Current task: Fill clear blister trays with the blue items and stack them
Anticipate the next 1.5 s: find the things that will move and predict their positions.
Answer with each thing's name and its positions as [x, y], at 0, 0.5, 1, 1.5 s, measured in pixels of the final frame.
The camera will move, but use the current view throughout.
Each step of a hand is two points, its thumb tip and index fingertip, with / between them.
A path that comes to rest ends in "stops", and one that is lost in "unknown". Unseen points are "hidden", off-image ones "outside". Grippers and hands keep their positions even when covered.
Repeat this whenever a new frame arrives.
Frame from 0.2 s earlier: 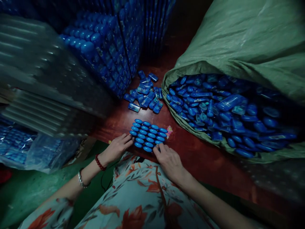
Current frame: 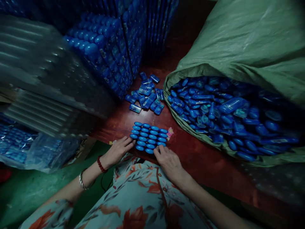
small blue plastic bottle: [166, 150] [160, 148] stops
small blue plastic bottle: [136, 109] [136, 109] [126, 115] [126, 147]
small blue plastic bottle: [159, 110] [159, 110] [168, 126] [172, 152]
left hand: [130, 146]/[137, 142] [129, 116]/[127, 109] [124, 118]/[124, 116] [123, 148]/[122, 144]
right hand: [159, 153]/[156, 152] [166, 120]/[163, 115] [169, 127]/[169, 126] [171, 153]/[173, 144]

